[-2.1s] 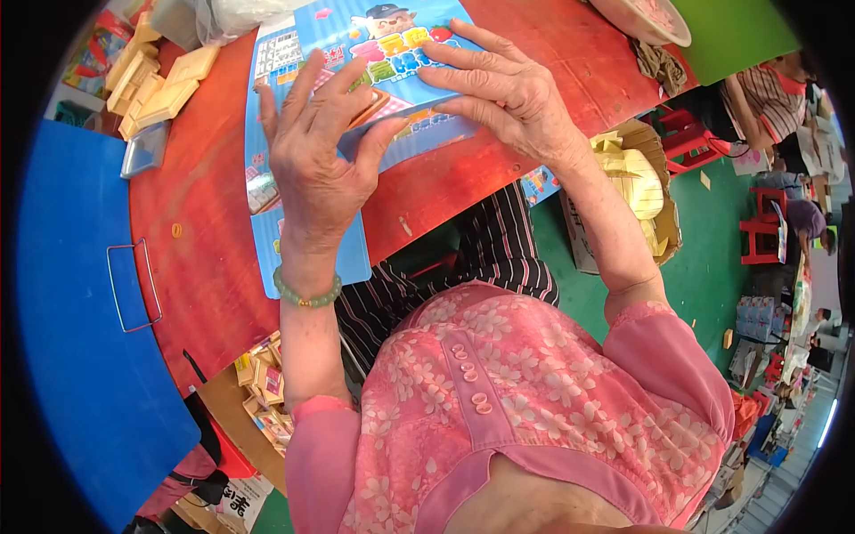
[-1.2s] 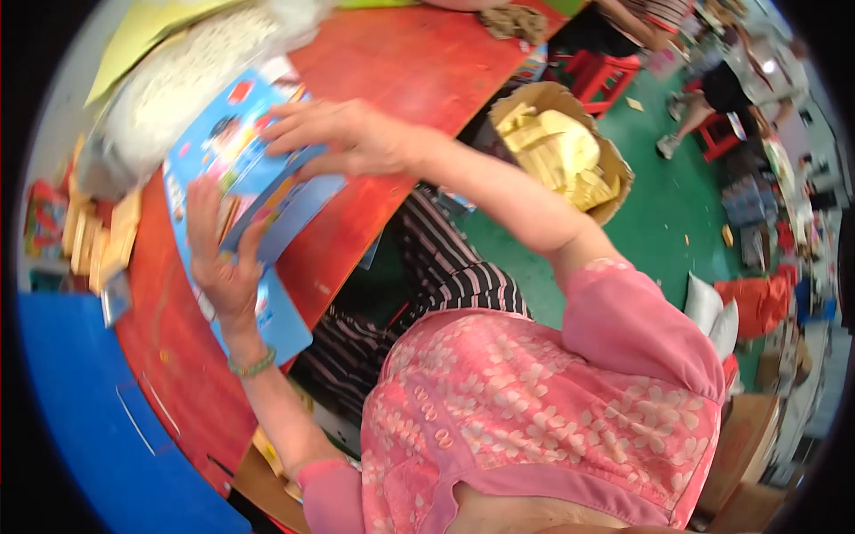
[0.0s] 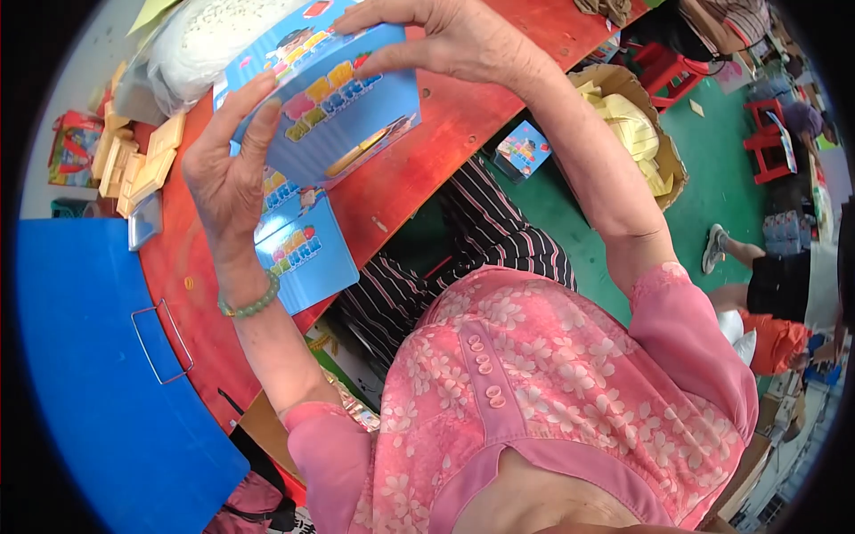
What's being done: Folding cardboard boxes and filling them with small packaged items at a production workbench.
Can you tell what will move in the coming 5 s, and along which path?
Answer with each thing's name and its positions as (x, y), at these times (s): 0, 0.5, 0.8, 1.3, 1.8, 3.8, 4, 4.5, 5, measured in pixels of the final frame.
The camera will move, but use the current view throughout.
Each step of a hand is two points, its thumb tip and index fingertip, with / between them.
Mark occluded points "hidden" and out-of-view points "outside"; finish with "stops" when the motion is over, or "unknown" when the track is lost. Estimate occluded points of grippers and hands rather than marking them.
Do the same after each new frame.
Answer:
left hand: (273, 106)/(267, 82) (236, 67)/(247, 54) (212, 77)/(217, 59) (217, 68)/(224, 50) (271, 58)/(236, 19) (308, 146)/(217, 59) stops
right hand: (368, 69)/(345, 28) (348, 30)/(334, 12) (342, 28)/(332, 11) (342, 19)/outside (346, 12)/outside (373, 50)/outside (386, 57)/outside (398, 51)/outside (396, 49)/outside

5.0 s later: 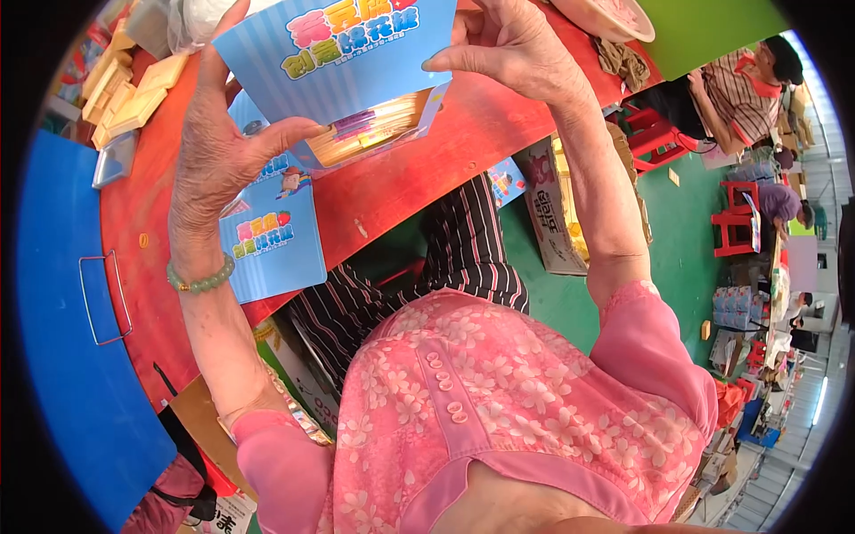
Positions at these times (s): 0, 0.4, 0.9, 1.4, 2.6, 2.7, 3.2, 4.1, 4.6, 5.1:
filled blue printed candy box: (353, 83) (359, 77) (353, 79) (359, 79) (395, 78) (374, 85) (395, 74) (375, 85) (381, 87) (405, 73)
left hand: (317, 131)/(259, 11) (328, 98)/(242, 31) (458, 145)/(440, 103) (411, 159)/(392, 124) (326, 100)/outside (301, 122)/(259, 2) (331, 100)/outside (317, 115)/outside (326, 110)/outside (342, 119)/(318, 9)
right hand: (436, 60)/outside (440, 61)/outside (437, 65)/outside (446, 68)/outside (472, 83)/outside (470, 83)/outside (486, 67)/outside (350, 141)/(353, 140) (351, 139)/(357, 139) (354, 133)/(367, 135)

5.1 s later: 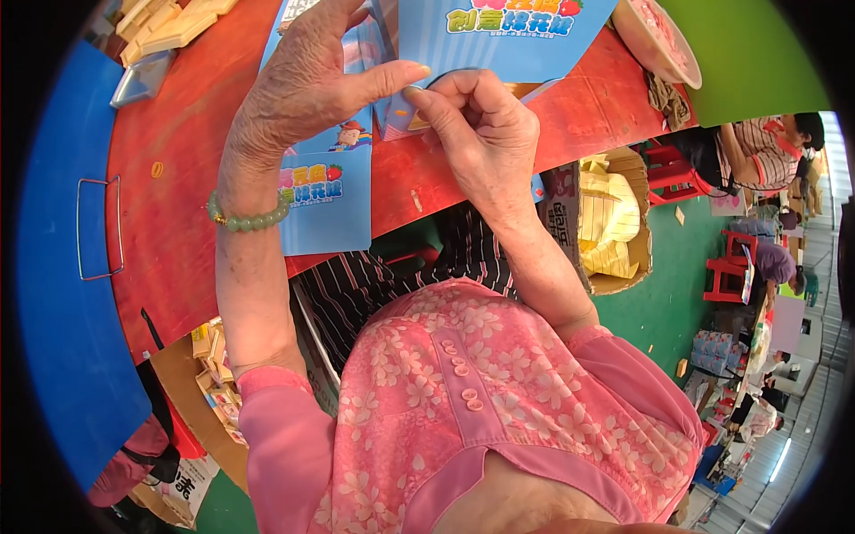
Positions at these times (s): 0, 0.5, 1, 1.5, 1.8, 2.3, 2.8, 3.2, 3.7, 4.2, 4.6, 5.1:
filled blue printed candy box: (481, 53) (459, 46) (438, 51) (441, 62) (428, 64) (442, 42) (438, 41) (453, 42) (436, 56) (396, 56) (584, 196) (547, 249)
left hand: (415, 78)/outside (397, 82)/outside (375, 93)/outside (369, 112)/(393, 1) (370, 115)/(387, 24) (434, 134)/(399, 4) (474, 154)/(441, 18) (465, 127)/(422, 5) (435, 61)/outside (350, 8)/(358, 7) (544, 211)/(541, 133) (526, 241)/(518, 215)
right hand: (411, 99)/(424, 104) (414, 101)/(443, 114) (523, 43)/outside (517, 65)/(541, 4) (518, 78)/(509, 49) (527, 65)/(517, 39) (461, 50)/outside outside outside (509, 41)/(461, 23) (619, 244)/(597, 194) (545, 278)/(532, 270)

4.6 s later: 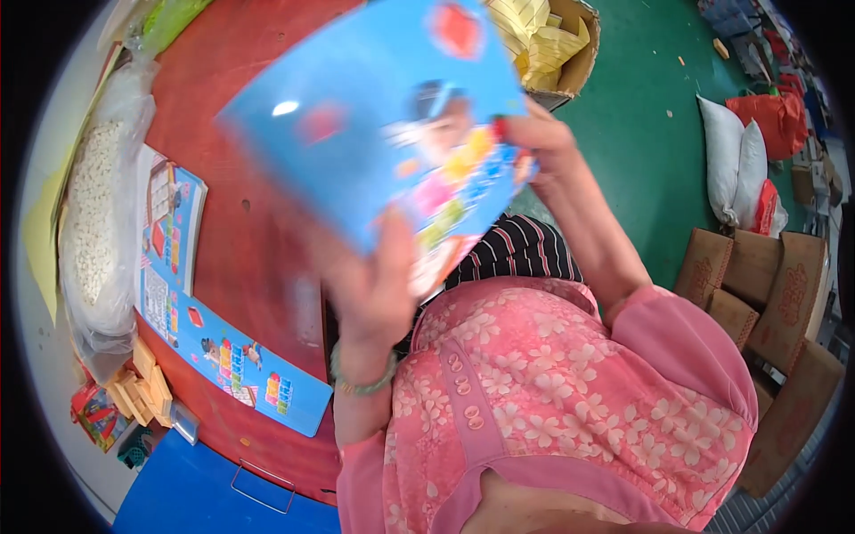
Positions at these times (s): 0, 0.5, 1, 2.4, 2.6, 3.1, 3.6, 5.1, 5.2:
filled blue printed candy box: (401, 147) (486, 142) (465, 134) (392, 150) stops
blue and white cardboard box blank: (214, 347) (214, 347) (214, 347) (214, 347) (214, 347) (214, 347) (214, 347) (187, 380) (187, 383)
stack of flat blue box blanks: (167, 267) (167, 267) (167, 267) (167, 267) (167, 267) (167, 267) (167, 267) (116, 327) (113, 333)
left hand: (387, 219)/(303, 162) (469, 141)/(442, 122) (450, 146)/(428, 126) (418, 428)/(399, 397) (351, 514)/(272, 505) (310, 495)/(282, 493) (297, 497)/(271, 507) (202, 448)/(188, 451) (201, 452)/(188, 451)
right hand: (499, 125)/(434, 81) (521, 143)/(508, 142) (488, 145)/(503, 135) (478, 171)/(483, 181) (458, 161)/(464, 173) (411, 222)/(421, 227) (350, 339)/(354, 327) (176, 415)/(152, 385) (173, 415)/(151, 385)

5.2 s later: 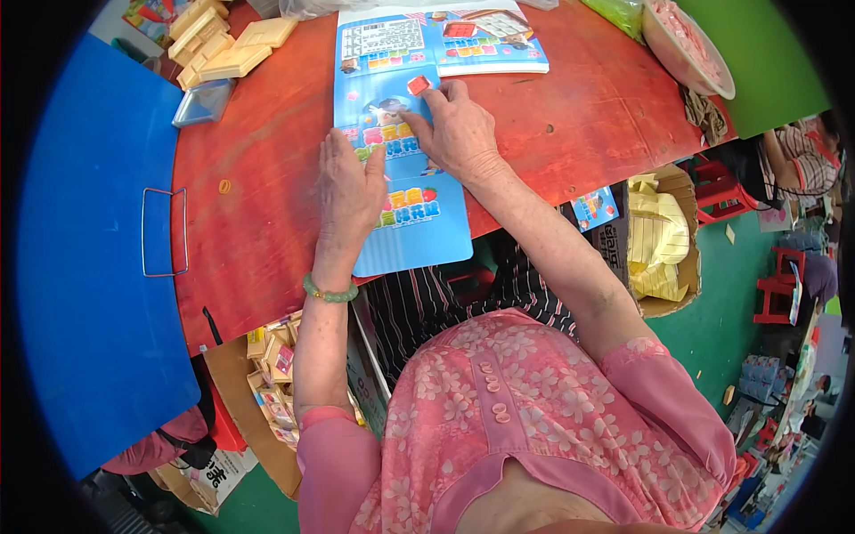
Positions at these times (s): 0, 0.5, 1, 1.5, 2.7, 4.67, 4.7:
blue and white cardboard box blank: (389, 125) (393, 122) (403, 122) (425, 104) (556, 145) (590, 150) (585, 151)
stack of flat blue box blanks: (452, 57) (403, 93) stops
left hand: (379, 148)/(340, 133) (356, 129)/(335, 123) (357, 117)/(349, 124) (352, 74)/(370, 80) (397, 81)/(362, 57) (517, 126)/(497, 106) (519, 132)/(499, 112)
right hand: (409, 117)/(428, 95) (412, 114)/(433, 98) (464, 103)/(468, 97) (506, 98)/(482, 102) (604, 145)/(590, 120) (618, 209)/(603, 173) (608, 208)/(597, 170)

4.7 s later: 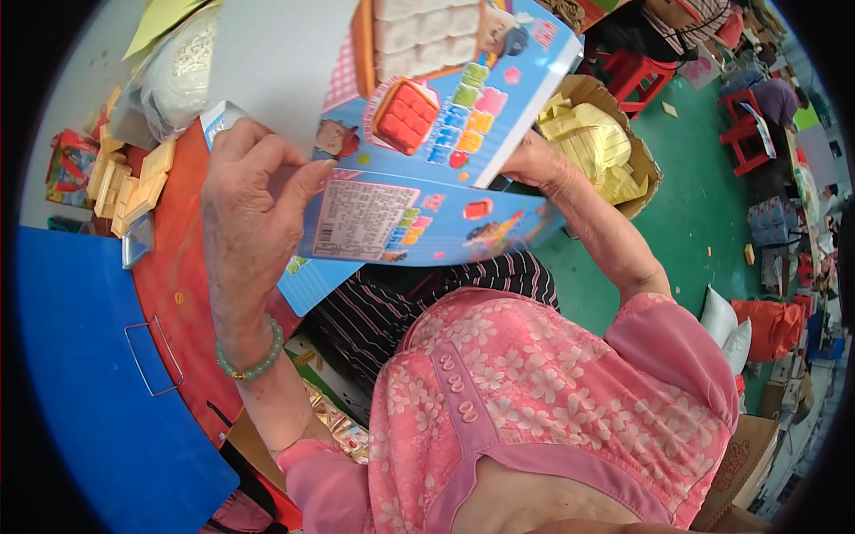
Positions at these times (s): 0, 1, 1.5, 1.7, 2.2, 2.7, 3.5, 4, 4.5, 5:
blue and white cardboard box blank: (401, 140) (440, 152) (442, 178) (450, 194) (462, 238) (466, 261) (459, 301) (474, 313) (481, 315) (495, 309)
left hand: (322, 170)/(297, 167) (374, 252)/(363, 240) (398, 277)/(372, 251) (379, 302)/(357, 263) (387, 267)/(363, 231) (368, 258)/(351, 261) (351, 316)/(336, 318) (404, 331)/(389, 338) (401, 305)/(353, 270) (425, 290)/(412, 250)
right hand: (472, 167)/(449, 137) (513, 62)/(504, 62) (529, 90)/(520, 95) (546, 113)/(531, 102) (555, 148)/(538, 134) (537, 171)/(522, 156) (504, 201)/(481, 166) (480, 217)/(465, 208) (570, 242)/(512, 181) (503, 204)/(491, 197)

